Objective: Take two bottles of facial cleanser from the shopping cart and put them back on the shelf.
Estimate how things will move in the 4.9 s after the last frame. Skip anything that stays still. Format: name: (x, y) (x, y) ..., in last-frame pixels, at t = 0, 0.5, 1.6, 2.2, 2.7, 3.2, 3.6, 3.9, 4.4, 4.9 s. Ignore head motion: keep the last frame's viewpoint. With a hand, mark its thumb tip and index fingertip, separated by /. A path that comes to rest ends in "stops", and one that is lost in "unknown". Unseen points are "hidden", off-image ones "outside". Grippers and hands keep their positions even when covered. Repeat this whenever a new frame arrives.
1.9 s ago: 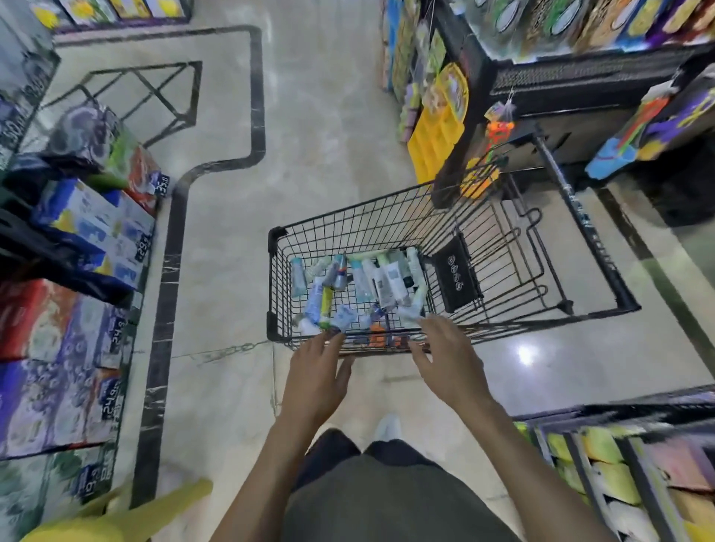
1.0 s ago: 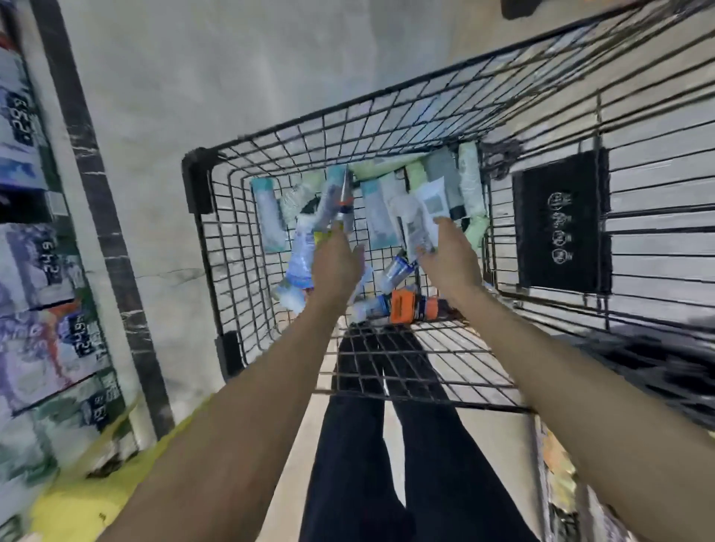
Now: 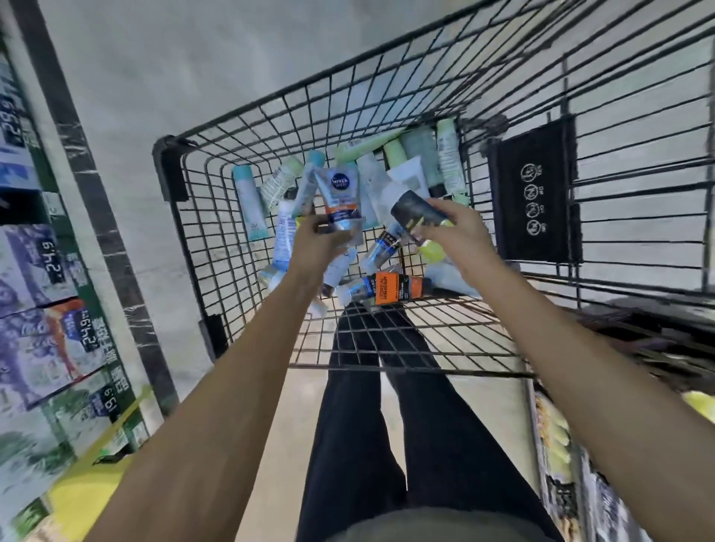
silver Nivea Men cleanser tube: (341, 201) (390, 234) outside outside outside outside outside outside outside outside
lime green and black cleanser tube: (416, 218) (625, 266) outside outside outside outside outside outside outside outside
left hand: (358, 238)/(342, 222) (402, 359)/(393, 276) outside outside outside outside outside outside outside outside
right hand: (415, 232)/(423, 202) (662, 280)/(648, 231) outside outside outside outside outside outside outside outside

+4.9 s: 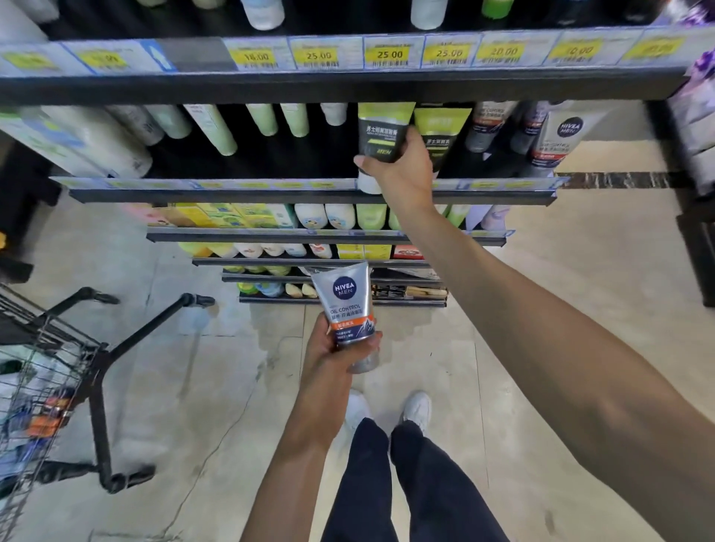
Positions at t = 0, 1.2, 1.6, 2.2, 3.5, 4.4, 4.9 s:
silver Nivea Men cleanser tube: (347, 313) (335, 311) (338, 304) (421, 282) (508, 129) (516, 141) (516, 141)
left hand: (379, 343)/(361, 307) (366, 344)/(348, 304) (374, 340)/(349, 295) (446, 316)/(427, 278) (520, 155)/(495, 137) (511, 173)/(481, 157) (367, 391)/(344, 378)
right hand: (353, 159)/(383, 140) (361, 163)/(396, 141) (372, 172)/(393, 156) (540, 215)/(555, 197) (537, 198)/(552, 180) (552, 217)/(563, 192) (442, 385)/(430, 352)

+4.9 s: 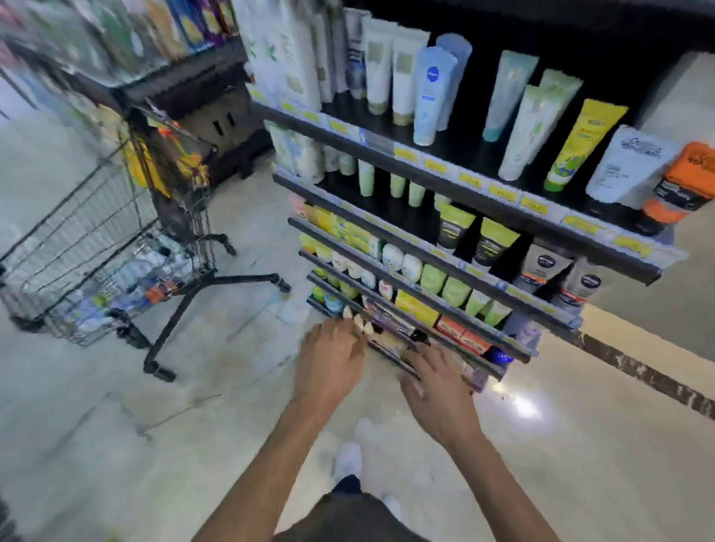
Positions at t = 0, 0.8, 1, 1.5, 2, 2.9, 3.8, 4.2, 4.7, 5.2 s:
teal cleanser tube: hidden hidden hidden (114, 267) (114, 267) (106, 261) (94, 252) (28, 181) (3, 149) (54, 156)
white cleanser tube with gold cap: hidden hidden hidden (140, 249) (140, 249) (132, 245) (129, 227) (73, 164) (45, 126) (95, 159)
left hand: (358, 342)/(351, 331) (101, 387)/(90, 380) (88, 336)/(79, 331) (83, 258)/(75, 257) (61, 245)/(55, 246) (116, 264)/(111, 272) (97, 256)/(90, 260) (26, 182)/(31, 185) outside/(11, 135) (63, 164)/(71, 151)
right hand: (403, 375)/(408, 357) (142, 319)/(143, 300) (147, 302)/(149, 288) (127, 232)/(126, 224) (87, 205)/(90, 201) (139, 248)/(148, 244) (128, 234)/(139, 231) (70, 172)/(89, 174) (46, 139)/(65, 134) (96, 170)/(117, 165)

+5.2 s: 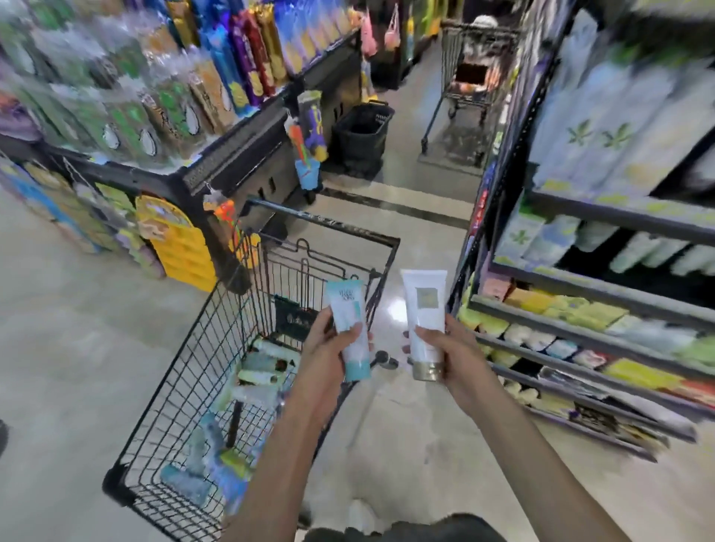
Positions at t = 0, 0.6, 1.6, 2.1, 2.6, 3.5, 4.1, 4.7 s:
teal cleanser tube: (350, 329) (627, 364) outside (706, 238) (707, 246) outside outside outside
white cleanser tube with gold cap: (426, 323) outside outside outside outside stops
left hand: (362, 336)/(354, 311) (650, 401)/(617, 348) outside/(714, 241) outside/(700, 229) outside/(696, 236) outside outside outside
right hand: (414, 336)/(418, 317) outside/(710, 376) outside outside outside outside outside outside

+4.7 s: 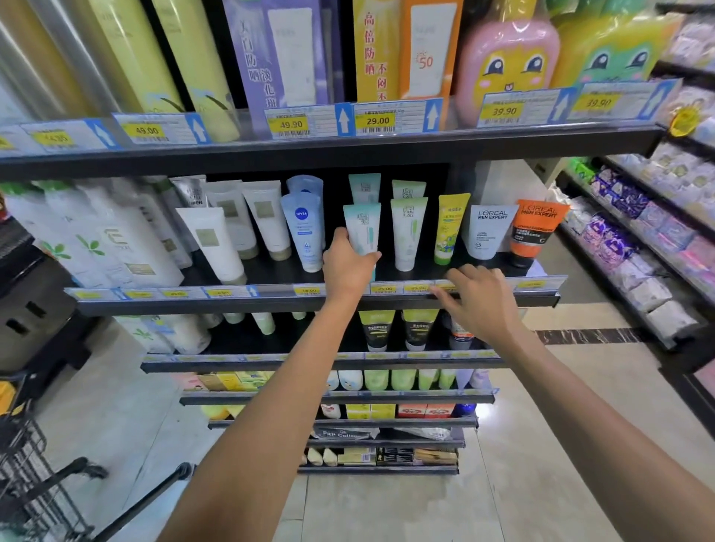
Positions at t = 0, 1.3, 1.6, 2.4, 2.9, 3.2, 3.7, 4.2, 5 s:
teal cleanser tube: (362, 235) (363, 222) stops
left hand: (379, 253)/(357, 240) (377, 240)/(356, 227) (377, 236)/(356, 221) (375, 247)/(356, 240) (287, 372)/(275, 353) (89, 516)/(84, 499) outside outside outside
right hand: (438, 283)/(459, 286) (438, 283)/(459, 286) (439, 283)/(459, 285) (438, 285)/(449, 279) (327, 372)/(333, 344) (156, 500)/(173, 459) outside outside outside

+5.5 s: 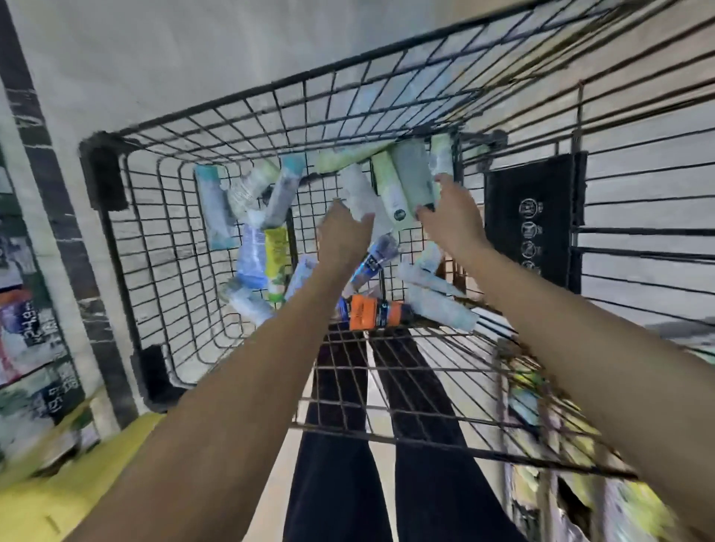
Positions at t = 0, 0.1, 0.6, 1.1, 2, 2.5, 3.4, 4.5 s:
white cleanser tube with white cap: (362, 197) (362, 197) (365, 197) (364, 215) (380, 495) outside outside outside
sage green cleanser tube with black cap: (414, 175) (414, 175) (412, 171) (425, 197) outside hidden outside outside
left hand: (369, 214)/(339, 208) (370, 206)/(344, 203) (378, 198)/(350, 196) (371, 221)/(356, 218) outside/(444, 528) unknown
right hand: (418, 207)/(435, 185) (413, 198)/(430, 178) (412, 197)/(427, 174) (430, 221)/(426, 203) outside/(704, 454) unknown

